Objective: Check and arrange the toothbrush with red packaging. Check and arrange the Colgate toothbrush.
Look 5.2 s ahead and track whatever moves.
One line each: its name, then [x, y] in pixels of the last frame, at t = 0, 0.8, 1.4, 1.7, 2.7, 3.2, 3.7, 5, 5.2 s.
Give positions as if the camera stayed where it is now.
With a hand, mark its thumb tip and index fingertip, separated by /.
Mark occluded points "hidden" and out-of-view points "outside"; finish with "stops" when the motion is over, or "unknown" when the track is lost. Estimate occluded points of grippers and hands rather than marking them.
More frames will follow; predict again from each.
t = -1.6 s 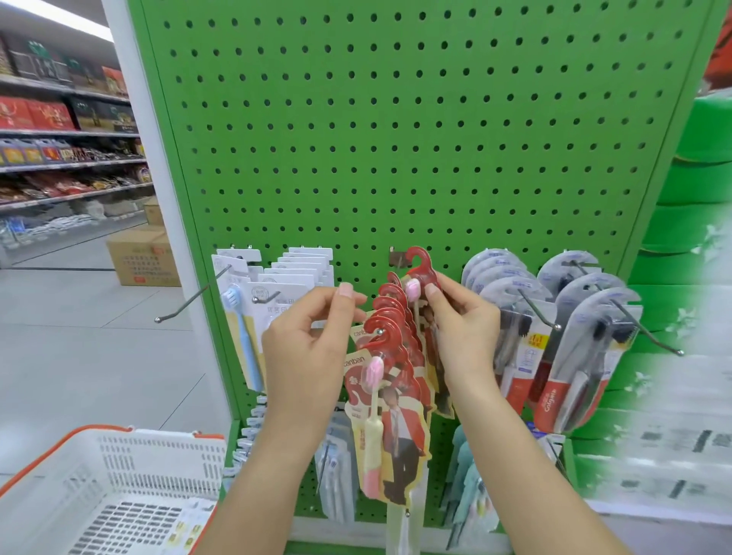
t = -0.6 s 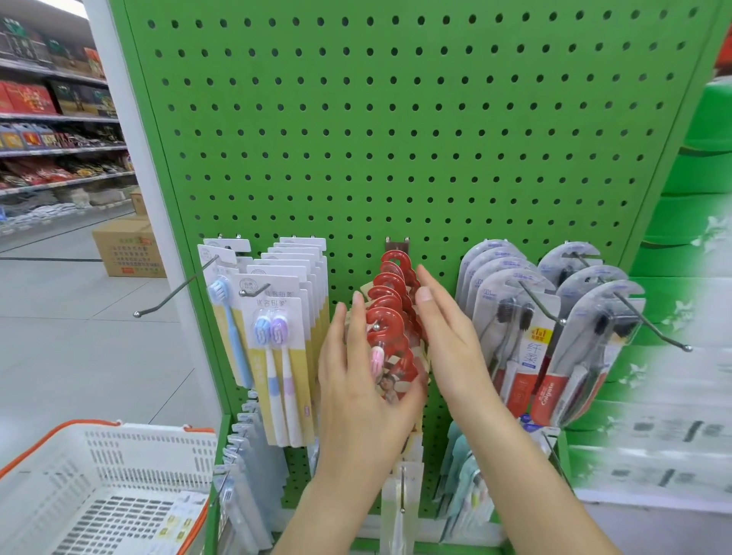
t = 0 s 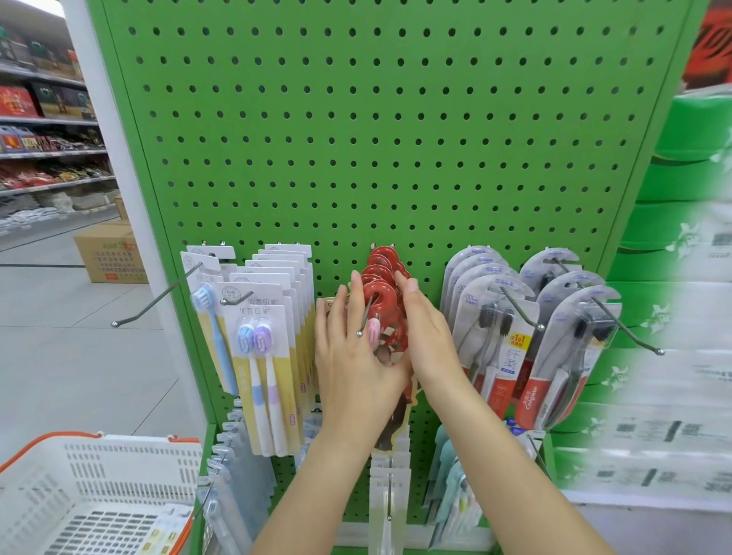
bunch of red Canban toothbrush packs: [385, 349] [379, 351] [384, 366] stops
Colgate twin pack, green and pink brushes: [494, 346] [494, 346] [494, 346] [500, 360] [545, 456] [563, 462] outside [522, 553] [544, 533]
left hand: [406, 332]/[358, 275] [407, 340]/[337, 278] [426, 390]/[397, 334] [476, 362]/[451, 312] [510, 383]/[531, 394] [533, 401]/[552, 403] [524, 479]/[543, 478] [482, 460]/[467, 446] [517, 515]/[504, 488]
right hand: [405, 275]/[387, 267] [420, 293]/[412, 280] [573, 358]/[551, 358] [528, 356]/[534, 312] [573, 397]/[591, 347] [602, 417]/[628, 360] [585, 551]/[556, 518] [521, 536]/[509, 501] [570, 516]/[552, 485]

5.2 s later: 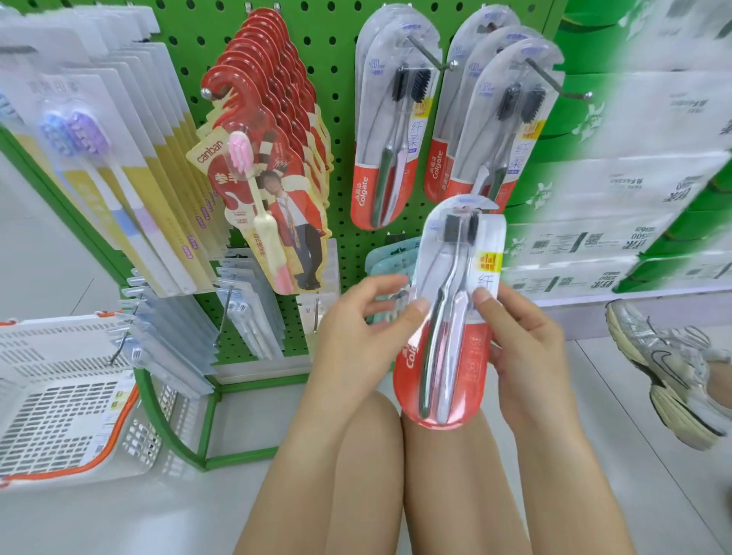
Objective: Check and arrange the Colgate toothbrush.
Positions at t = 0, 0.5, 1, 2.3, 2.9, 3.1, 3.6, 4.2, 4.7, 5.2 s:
Colgate twin pack, green and pink brushes: [450, 311] [462, 313] [463, 304] [460, 302] [460, 255] [459, 253] [452, 198] [425, 184] [420, 176] [425, 173]
left hand: [425, 300]/[416, 281] [468, 351]/[447, 325] [444, 347]/[459, 338] [424, 344]/[439, 334] [453, 332]/[430, 285] [435, 295]/[416, 259] [420, 163]/[429, 158] [394, 156]/[406, 148] [396, 22]/[396, 26] [374, 19]/[379, 37]
right hand: [474, 293]/[461, 272] [481, 296]/[481, 278] [474, 305]/[456, 292] [500, 202]/[495, 219] [487, 233]/[471, 248] [494, 231]/[478, 233] [491, 157]/[471, 153] [463, 149]/[457, 142] [454, 144]/[447, 135] [456, 145]/[449, 138]

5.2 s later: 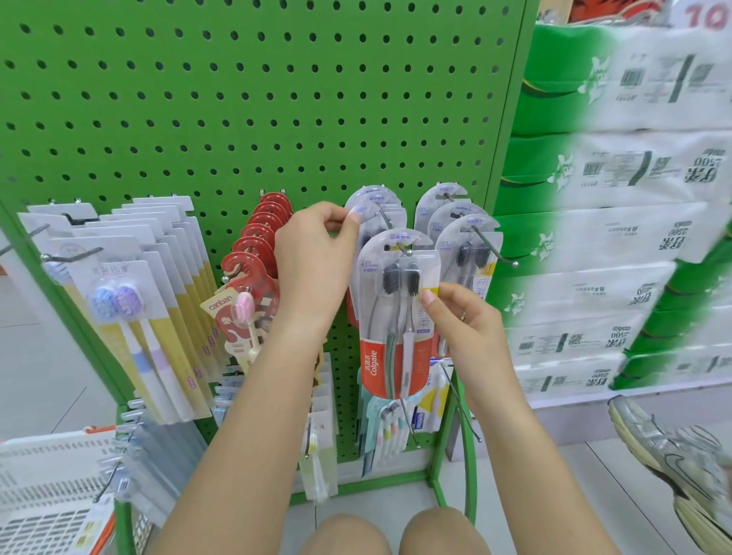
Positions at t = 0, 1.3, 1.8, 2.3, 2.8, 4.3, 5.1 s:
Colgate twin pack, green and pink brushes: [398, 315] [394, 294] stops
Colgate twin pack, green and pink brushes: [375, 263] [419, 492] [432, 494] [440, 494] [454, 453] [497, 448] [477, 448]
left hand: [352, 209]/[357, 216] [360, 384]/[363, 370] [413, 409]/[394, 410] [423, 418]/[403, 411] [453, 455]/[460, 448] [490, 502]/[468, 467] [455, 486]/[489, 495]
right hand: [421, 293]/[415, 289] [423, 427]/[414, 442] [431, 446]/[415, 421] [438, 447]/[422, 425] [496, 424]/[490, 400] [514, 441]/[492, 450] [493, 455]/[481, 439]

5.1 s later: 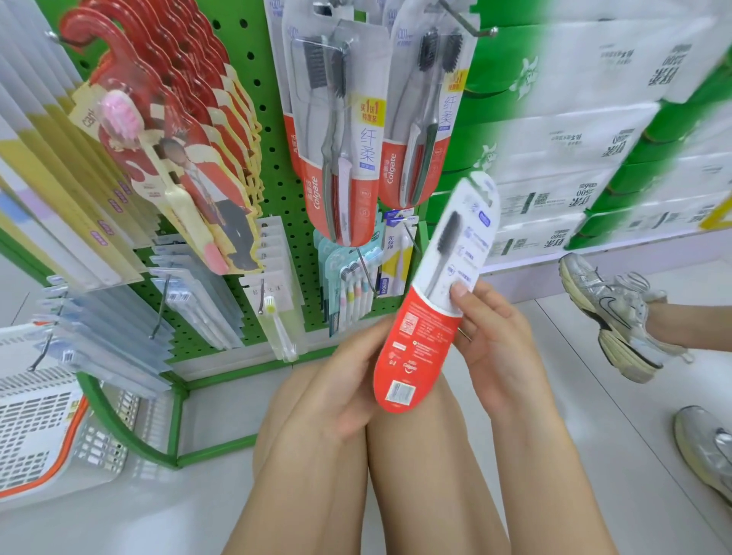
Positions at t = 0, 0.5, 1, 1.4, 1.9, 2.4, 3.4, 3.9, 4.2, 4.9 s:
Colgate twin pack, green and pink brushes: [339, 124] [339, 124] [339, 124] [339, 124] [339, 124] [339, 124] [346, 147] [350, 148] [348, 150] [344, 148]
Colgate twin pack, green and pink brushes: [437, 294] [417, 311] [428, 311] [430, 312] [438, 258] [402, 262] [235, 43] [264, 77] [273, 99] [316, 104]
left hand: [411, 316]/[444, 320] [425, 346]/[415, 309] [426, 348]/[422, 319] [428, 351]/[425, 321] [436, 337]/[419, 242] [363, 195]/[359, 151] outside outside outside outside
right hand: [450, 286]/[440, 274] [435, 296]/[432, 284] [441, 271]/[429, 270] [459, 238]/[437, 261] [432, 237]/[421, 232] [433, 230]/[411, 216] [377, 61]/[362, 55] [384, 54]/[367, 50] stops

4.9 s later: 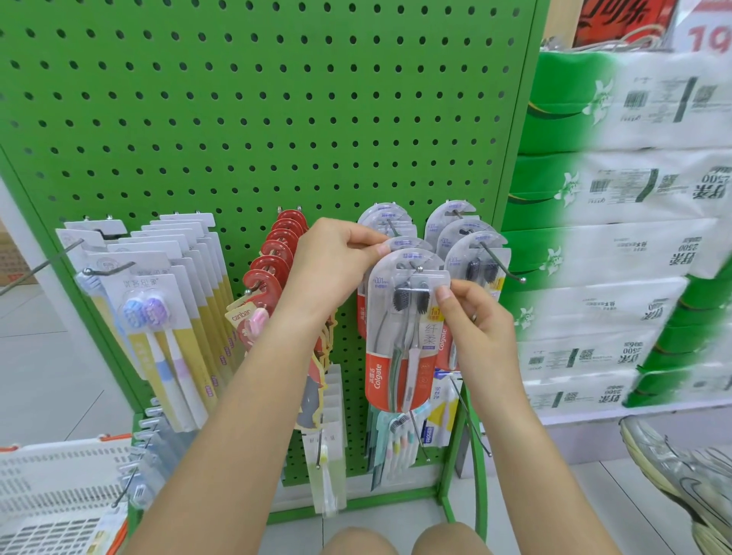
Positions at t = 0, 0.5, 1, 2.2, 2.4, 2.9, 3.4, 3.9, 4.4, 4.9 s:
Colgate twin pack, blue and white brushes: [379, 269] [379, 271] [378, 272] [415, 494] [432, 523] outside [441, 534] [440, 540] [448, 520] [453, 497]
left hand: [391, 241]/[392, 237] [366, 209]/[374, 201] [363, 217]/[361, 220] [367, 365]/[378, 365] [382, 394]/[404, 408] [405, 470]/[413, 457] [429, 464]/[409, 459] [422, 460]/[413, 465] [448, 500]/[446, 522] [452, 512]/[444, 542]
right hand: [439, 285]/[428, 284] [441, 286]/[440, 279] [444, 287]/[447, 276] [444, 447]/[433, 442] [456, 468]/[446, 473] [450, 494]/[437, 492] [446, 485]/[436, 471] [445, 497]/[429, 473] [476, 482]/[459, 473] [471, 472]/[480, 454]

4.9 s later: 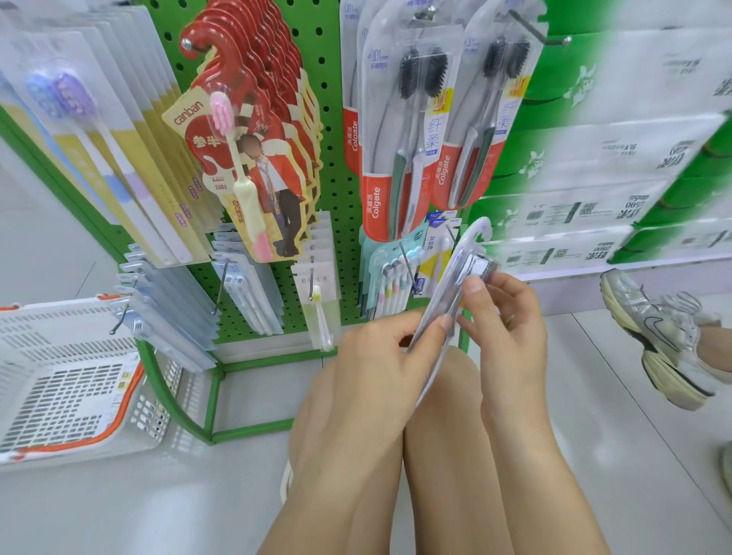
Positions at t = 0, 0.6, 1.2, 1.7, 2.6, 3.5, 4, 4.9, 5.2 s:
Colgate twin pack, blue and white brushes: [446, 311] [457, 314] [458, 312] [464, 299] [445, 310] [461, 284] [458, 255] [276, 24] outside
left hand: [446, 316]/[435, 343] [441, 338]/[446, 336] [445, 351]/[425, 323] [433, 334]/[431, 315] [452, 359]/[428, 324] [435, 336]/[441, 309] [417, 276]/[411, 242] outside outside
right hand: [470, 279]/[479, 268] [501, 268]/[530, 261] [477, 301]/[459, 296] [494, 290]/[461, 288] [460, 310]/[464, 291] [508, 242]/[519, 235] [502, 210]/[486, 210] [473, 41]/outside [450, 31]/outside

